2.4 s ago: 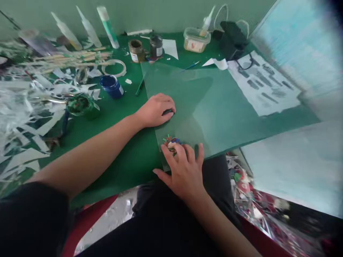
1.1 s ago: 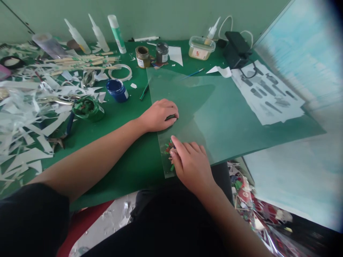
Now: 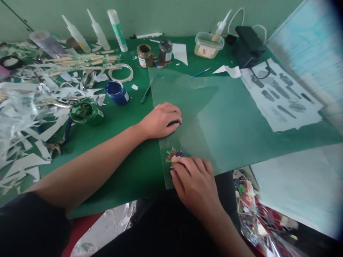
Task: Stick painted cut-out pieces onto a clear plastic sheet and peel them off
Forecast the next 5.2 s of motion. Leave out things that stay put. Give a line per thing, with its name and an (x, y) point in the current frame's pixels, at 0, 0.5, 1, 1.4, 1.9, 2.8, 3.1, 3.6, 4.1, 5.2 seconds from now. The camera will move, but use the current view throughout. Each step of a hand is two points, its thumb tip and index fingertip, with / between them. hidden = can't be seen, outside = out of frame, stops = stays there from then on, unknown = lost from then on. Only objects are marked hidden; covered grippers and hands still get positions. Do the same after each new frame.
blue and red painted torso cut-out: hidden hidden hidden hidden hidden hidden (160, 65) (171, 70) (192, 78) (169, 131)
left hand: (177, 124)/(181, 124) (177, 123)/(180, 124) (178, 120)/(181, 121) (173, 114)/(175, 114) (173, 112)/(174, 114) (172, 111)/(172, 112) (172, 109)/(172, 110) (170, 109)/(172, 110) (164, 107)/(169, 108) (157, 104)/(164, 99)
right hand: (174, 171)/(173, 167) (168, 150)/(171, 152) (168, 144)/(169, 147) (174, 137)/(173, 143) (178, 81)/(178, 89) (147, 44)/(162, 16) (154, 54)/(163, 47) unknown

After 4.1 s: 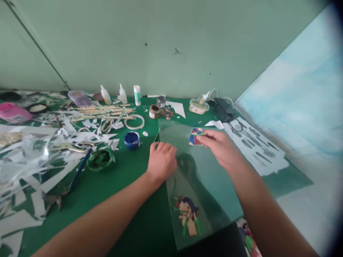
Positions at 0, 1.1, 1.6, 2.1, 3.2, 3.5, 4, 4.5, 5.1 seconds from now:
blue and red painted torso cut-out: (196, 136) (177, 176) (177, 178) (177, 178) (179, 177) (179, 175) (179, 175) (177, 178) (180, 177)
left hand: (172, 154)/(176, 154) (166, 151)/(172, 146) (167, 150)/(172, 146) (167, 152)/(172, 149) stops
right hand: (195, 135)/(195, 140) (180, 176)/(175, 163) (183, 173)/(181, 168) (185, 200)/(181, 184) (185, 198)/(180, 185) (178, 195)/(173, 181) (176, 197)/(174, 179) (176, 182)/(175, 167) (185, 188)/(183, 173)

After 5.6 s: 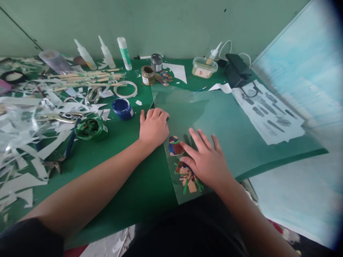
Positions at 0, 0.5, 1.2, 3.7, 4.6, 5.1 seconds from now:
right hand: (181, 156)/(181, 144) (179, 157)/(180, 146) (175, 157)/(177, 146) (219, 179)/(209, 185) (192, 164)/(185, 166) (182, 164)/(176, 168)

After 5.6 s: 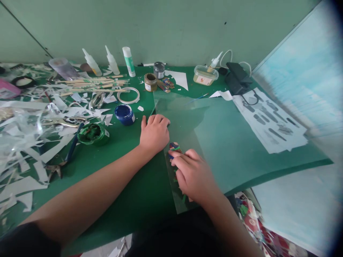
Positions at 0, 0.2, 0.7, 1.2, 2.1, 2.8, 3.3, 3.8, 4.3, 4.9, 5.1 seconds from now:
painted arm cut-out with rounded gold end: hidden hidden hidden hidden (165, 85) (204, 129) (198, 144) (190, 148) (189, 148) (188, 148) (191, 151)
left hand: (165, 127)/(170, 125) (165, 128)/(170, 125) (165, 128)/(170, 125) (165, 127)/(169, 125) (161, 128)/(168, 126) (166, 123)/(166, 120) (164, 117)/(165, 119) (163, 121)/(166, 125) (163, 121)/(166, 126) (163, 121)/(166, 126) (167, 125)/(167, 128)
right hand: (181, 167)/(173, 168) (182, 166)/(172, 167) (179, 166)/(171, 167) (180, 162)/(171, 162) (164, 93)/(168, 88) (204, 138)/(204, 141) (198, 154)/(199, 139) (195, 150)/(192, 147) (192, 151)/(190, 147) (192, 151)/(189, 146) (201, 156)/(189, 149)

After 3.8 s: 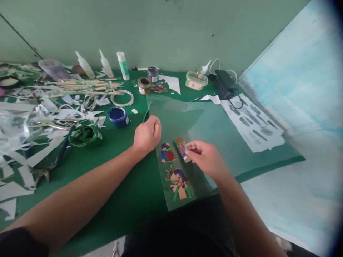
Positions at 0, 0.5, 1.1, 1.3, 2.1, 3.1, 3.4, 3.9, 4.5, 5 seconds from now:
painted arm cut-out with rounded gold end: (182, 148) (181, 149) (180, 149) (183, 152) (186, 157) stops
left hand: (156, 123)/(159, 128) (157, 123)/(160, 128) (157, 124)/(160, 129) (160, 127)/(160, 130) (164, 132)/(160, 135) stops
right hand: (187, 151)/(184, 148) (185, 152)/(182, 148) (184, 152)/(181, 147) (193, 156)/(182, 150) (207, 174)/(190, 163) (205, 178)/(187, 166) (207, 182)/(189, 171) (200, 171)/(184, 159) (195, 158)/(181, 146) (199, 159)/(184, 146)

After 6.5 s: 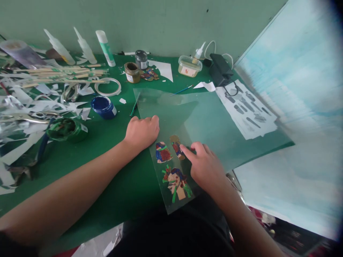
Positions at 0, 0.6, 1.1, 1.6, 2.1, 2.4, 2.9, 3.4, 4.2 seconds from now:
narrow painted cut-out with blue band: hidden hidden hidden hidden hidden hidden hidden (153, 74) (223, 150)
left hand: (155, 124)/(152, 127) (155, 124)/(152, 126) (155, 123)/(152, 126) (156, 124)/(152, 127) (155, 124)/(152, 127) (156, 124)/(153, 126) (155, 124)/(154, 127) (154, 122)/(155, 127) (164, 128)/(164, 126)
right hand: (197, 159)/(181, 147) (196, 160)/(180, 147) (194, 155)/(180, 144) (193, 152)/(178, 140) (188, 149)/(176, 139) (187, 145)/(175, 137) (167, 106)/(161, 102) (151, 72)/(155, 72) (230, 158)/(218, 153)

